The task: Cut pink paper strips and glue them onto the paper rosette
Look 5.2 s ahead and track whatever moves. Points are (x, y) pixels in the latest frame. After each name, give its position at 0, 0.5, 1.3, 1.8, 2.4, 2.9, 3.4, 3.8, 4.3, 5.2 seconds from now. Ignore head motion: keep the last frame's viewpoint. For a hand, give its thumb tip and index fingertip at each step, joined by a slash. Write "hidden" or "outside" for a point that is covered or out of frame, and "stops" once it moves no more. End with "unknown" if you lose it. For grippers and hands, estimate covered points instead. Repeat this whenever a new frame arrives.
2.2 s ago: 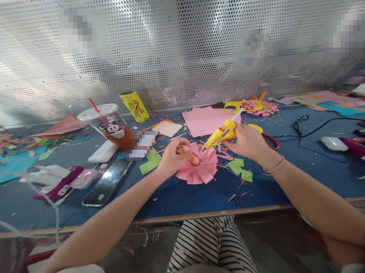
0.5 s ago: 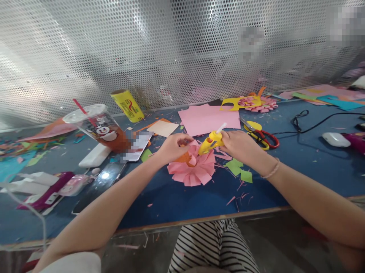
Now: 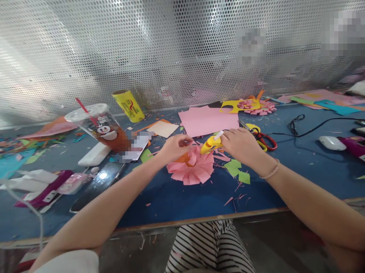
yellow hot glue gun: (212, 143) (231, 123) (303, 117) (319, 125) stops
red and yellow handled scissors: (260, 139) (260, 139) (260, 139) (256, 139) (259, 137) (182, 137) (192, 138) (189, 143) (194, 140) (227, 115)
left hand: (192, 147)/(193, 144) (191, 154)/(198, 156) (189, 153)/(197, 155) (192, 160)/(191, 167) (223, 198)/(214, 170) (221, 198)/(213, 174) (222, 197)/(213, 175) (221, 198)/(213, 175) (221, 199)/(213, 174) (202, 190)/(206, 167)
right hand: (223, 143)/(219, 139) (238, 128)/(238, 120) (300, 117)/(304, 121) (255, 135)/(263, 136) (261, 137)/(266, 140) (186, 143)/(190, 148) (193, 149)/(193, 151) (191, 152)/(191, 155) (195, 152)/(195, 154) (213, 127)/(214, 132)

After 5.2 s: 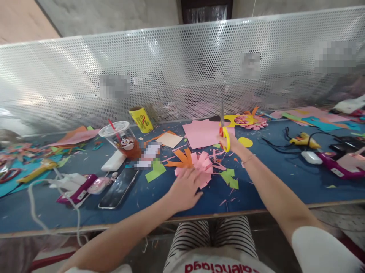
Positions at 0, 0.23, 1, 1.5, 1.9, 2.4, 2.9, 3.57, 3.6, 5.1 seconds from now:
pink and orange paper rosette: (194, 168) (194, 166) (195, 165) (195, 165) (197, 167) (202, 172) (201, 171) (201, 171) (201, 171) (198, 160)
red and yellow handled scissors: (224, 132) (231, 133) (252, 137) stops
left hand: (203, 193)/(206, 174) (190, 181)/(195, 175) unknown

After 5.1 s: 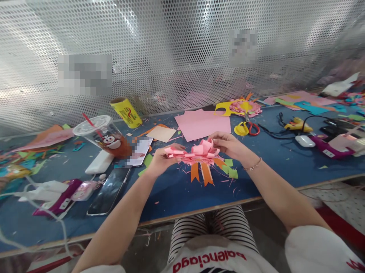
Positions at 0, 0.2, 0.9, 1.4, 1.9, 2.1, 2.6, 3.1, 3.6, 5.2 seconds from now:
pink and orange paper rosette: (194, 154) (192, 152) (191, 149) (192, 149) (191, 149) (191, 150) (189, 146) (185, 149) (192, 160) (192, 162)
left hand: (181, 160)/(182, 154) (178, 159)/(177, 153) (179, 149)/(177, 148) (180, 149)/(175, 152) (180, 149)/(175, 151) (180, 149)/(175, 152) (177, 151)/(174, 148) (175, 159)/(174, 161) (181, 167)/(188, 170) (180, 159)/(183, 154)
right hand: (213, 142)/(210, 140) (215, 143)/(214, 141) (214, 140)/(216, 138) (216, 139)/(213, 134) (213, 139)/(212, 139) (213, 138)/(213, 138) (215, 144)/(214, 144) (213, 148)/(205, 151) (210, 152)/(204, 155) (207, 142)/(202, 147)

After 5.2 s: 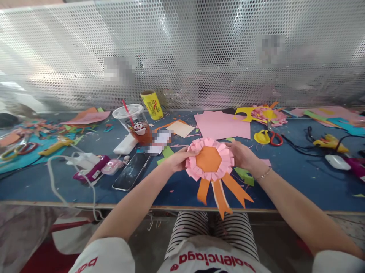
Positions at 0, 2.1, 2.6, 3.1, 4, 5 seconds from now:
red and yellow handled scissors: (270, 135) (270, 135) (270, 135) (270, 135) (266, 134) (256, 126)
pink paper sheet: (223, 126) (223, 126) (223, 126) (224, 125) (219, 112) (199, 149)
left hand: (200, 153)/(202, 150) (192, 149)/(194, 148) (190, 149)/(192, 147) (202, 140)/(204, 132) (191, 104)/(191, 104) (197, 112)/(201, 111)

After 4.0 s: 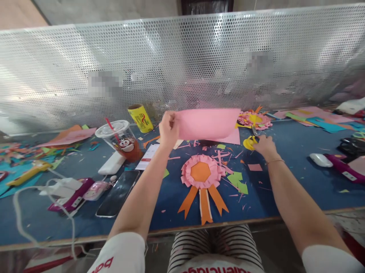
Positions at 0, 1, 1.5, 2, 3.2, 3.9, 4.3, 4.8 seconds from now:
red and yellow handled scissors: (254, 140) (242, 135) (253, 134) (265, 135) (230, 143) stops
pink paper sheet: (206, 124) (191, 163) (205, 138) (209, 134) (171, 117) (176, 119) stops
left hand: (178, 119)/(178, 119) (185, 126)/(189, 125) (182, 124)/(172, 114) (190, 147)/(190, 146) (158, 140)/(159, 140) (160, 140)/(162, 141) stops
right hand: (254, 144)/(261, 140) (230, 143)/(231, 143) (233, 139)/(242, 140) (240, 135)/(250, 138) (225, 145)/(230, 148) (223, 147)/(226, 151) stops

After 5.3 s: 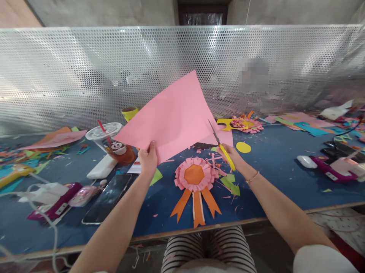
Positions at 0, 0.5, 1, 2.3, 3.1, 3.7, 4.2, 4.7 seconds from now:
pink paper sheet: (169, 120) (168, 119) (174, 123) (177, 124) (182, 130) (185, 131) (186, 132) (189, 136)
left hand: (153, 142)/(155, 144) (152, 141)/(154, 145) (156, 142)/(157, 145) (159, 142)/(159, 146) (163, 143)/(163, 147) (164, 144)/(164, 147) (165, 145)/(165, 148) (167, 146)/(167, 150)
right hand: (215, 148)/(222, 153) (215, 149)/(221, 154) (218, 147)/(220, 155) (218, 146)/(221, 155) (219, 145)/(221, 157) (220, 143)/(221, 158) stops

